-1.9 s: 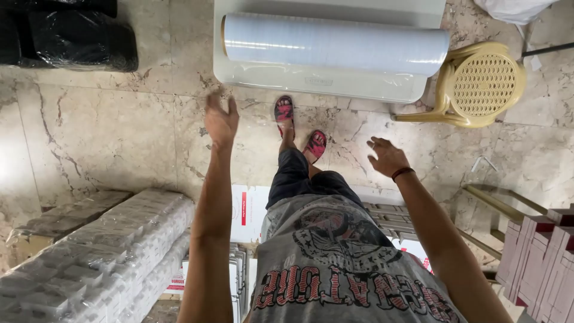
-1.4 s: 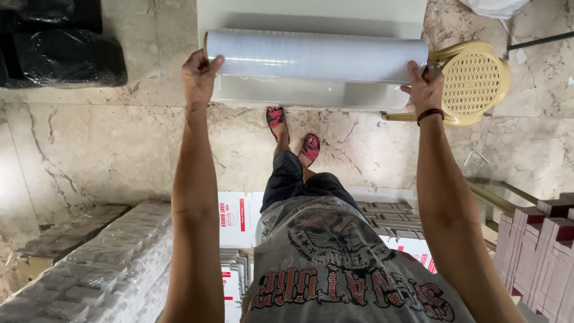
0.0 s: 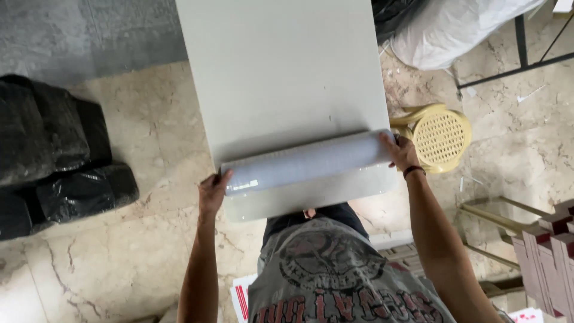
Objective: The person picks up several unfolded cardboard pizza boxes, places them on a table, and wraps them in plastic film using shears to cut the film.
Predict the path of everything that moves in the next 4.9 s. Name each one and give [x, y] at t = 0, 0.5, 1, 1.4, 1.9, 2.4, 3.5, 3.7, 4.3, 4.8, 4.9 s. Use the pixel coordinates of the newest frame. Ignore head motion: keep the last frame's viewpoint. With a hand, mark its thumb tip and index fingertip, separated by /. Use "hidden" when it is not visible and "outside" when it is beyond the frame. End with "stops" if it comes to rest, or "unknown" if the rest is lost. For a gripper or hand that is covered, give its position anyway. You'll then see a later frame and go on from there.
roll of clear plastic film: [307, 161] [305, 153] [300, 121] [294, 103] [292, 92] [287, 56] [292, 25] [284, 23] outside [279, 1] outside
teal-handled scissors: hidden outside outside outside outside outside outside outside outside [375, 35] [377, 37]
left hand: [230, 172]/[226, 181] [220, 151]/[223, 170] [216, 114]/[215, 135] [205, 101]/[212, 114] [200, 89]/[204, 112] [200, 42]/[199, 69] [293, 26]/[291, 19] [288, 25]/[286, 9] [284, 13]/outside [296, 3]/outside outside
right hand: [382, 133]/[389, 139] [372, 106]/[384, 123] [369, 84]/[382, 99] [379, 71]/[381, 83] [372, 42]/[375, 66] [368, 24]/[372, 41] outside outside [371, 5]/outside [381, 44]/[386, 18] [383, 47]/[387, 21]

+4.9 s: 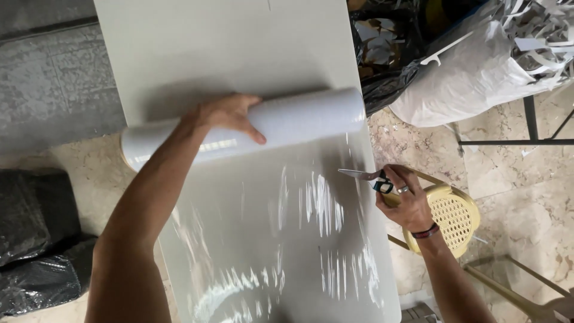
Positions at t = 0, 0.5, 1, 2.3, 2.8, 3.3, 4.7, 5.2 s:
roll of clear plastic film: [244, 128] [234, 74] [234, 68] [229, 75] [229, 75] hidden hidden hidden
teal-handled scissors: [371, 178] [354, 135] [339, 105] [323, 86] [323, 86] [323, 86] hidden hidden
left hand: [264, 138]/[262, 105] [255, 109]/[251, 48] [256, 91]/[246, 39] [238, 286]/[230, 266] outside outside outside outside
right hand: [380, 188]/[384, 167] [372, 145]/[372, 125] [359, 114]/[353, 92] [366, 252]/[367, 241] outside/[375, 319] outside outside outside

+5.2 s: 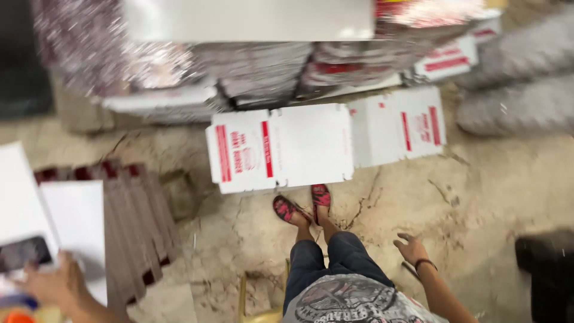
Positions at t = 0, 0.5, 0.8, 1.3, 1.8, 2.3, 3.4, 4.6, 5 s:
bundle of flat white and red cardboard boxes: [281, 147] [281, 147] [281, 147] [281, 147] [281, 147] [281, 147] [279, 144] [275, 161] [275, 170]
left hand: [60, 253]/[25, 264] [59, 256]/[9, 280] [217, 270]/[193, 262] [270, 277]/[258, 274] [222, 240]/[216, 233] [225, 194]/[216, 198] [223, 158]/[211, 166] [218, 155]/[208, 161] [219, 168]/[211, 181]
right hand: [395, 241]/[397, 234] [395, 216]/[398, 210] [384, 200]/[386, 192] [377, 188]/[380, 179] [355, 214]/[359, 209] [353, 165]/[363, 164] [338, 144]/[350, 150] [332, 178]/[337, 189] [340, 168]/[343, 181]

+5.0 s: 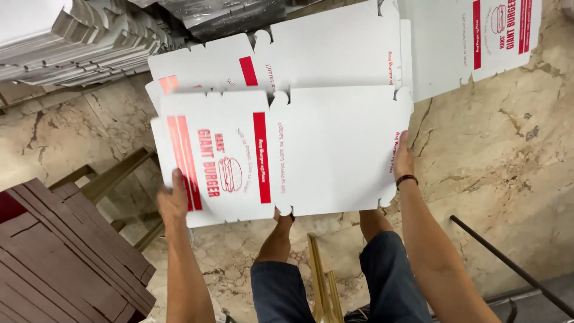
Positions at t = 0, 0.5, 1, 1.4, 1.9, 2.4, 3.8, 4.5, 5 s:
bundle of flat white and red cardboard boxes: [283, 153] [283, 155] [280, 153] [284, 150] [287, 144] [278, 156] [395, 310] outside hidden
left hand: [179, 163]/[174, 180] [164, 155]/[181, 173] [162, 228]/[180, 228] [199, 217]/[207, 204] [207, 208]/[213, 203] [163, 156]/[168, 159] [171, 282]/[190, 261] outside/[550, 86] unknown
right hand: [405, 128]/[400, 143] [410, 121]/[399, 140] [357, 108]/[369, 98] [221, 112]/[234, 87] [225, 120]/[229, 83] [419, 121]/[407, 128] [535, 306]/[506, 308] outside unknown

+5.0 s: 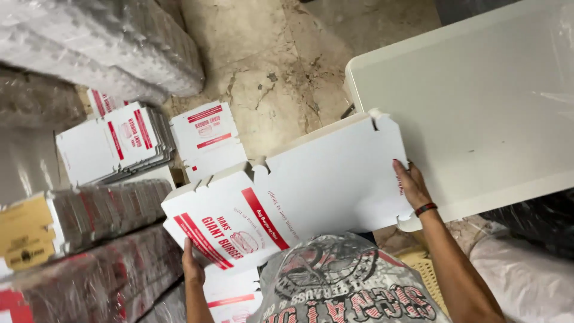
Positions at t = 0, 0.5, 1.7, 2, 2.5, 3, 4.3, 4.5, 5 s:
bundle of flat white and red cardboard boxes: [289, 197] [309, 112] [303, 37] [323, 42] [321, 40] [316, 26] [378, 21] stops
left hand: [187, 237]/[195, 231] [209, 68]/[210, 78] [262, 5]/[262, 12] [287, 11]/[281, 20] outside/[289, 2] outside outside outside outside
right hand: [395, 162]/[394, 165] [419, 143]/[417, 154] [350, 67]/[347, 79] [371, 63]/[369, 82] [358, 90]/[357, 103] [297, 81]/[290, 85] [353, 90]/[340, 91] [350, 91]/[338, 92] [361, 83]/[348, 87]

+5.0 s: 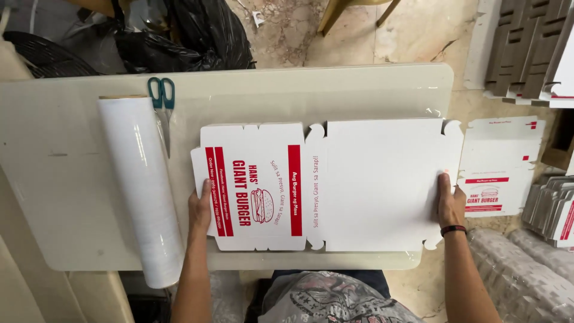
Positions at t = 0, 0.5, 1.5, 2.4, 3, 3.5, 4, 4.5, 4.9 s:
bundle of flat white and red cardboard boxes: [325, 186] [320, 187] [328, 189] [329, 186] [326, 197] [325, 188] [317, 179] [323, 175] [329, 156]
left hand: [214, 174]/[221, 185] [203, 185]/[212, 200] [211, 186]/[218, 192] [208, 203]/[193, 193] [224, 220]/[218, 215] [224, 222]/[204, 215] [211, 233]/[210, 223] [221, 225]/[207, 212] [231, 246]/[225, 234]

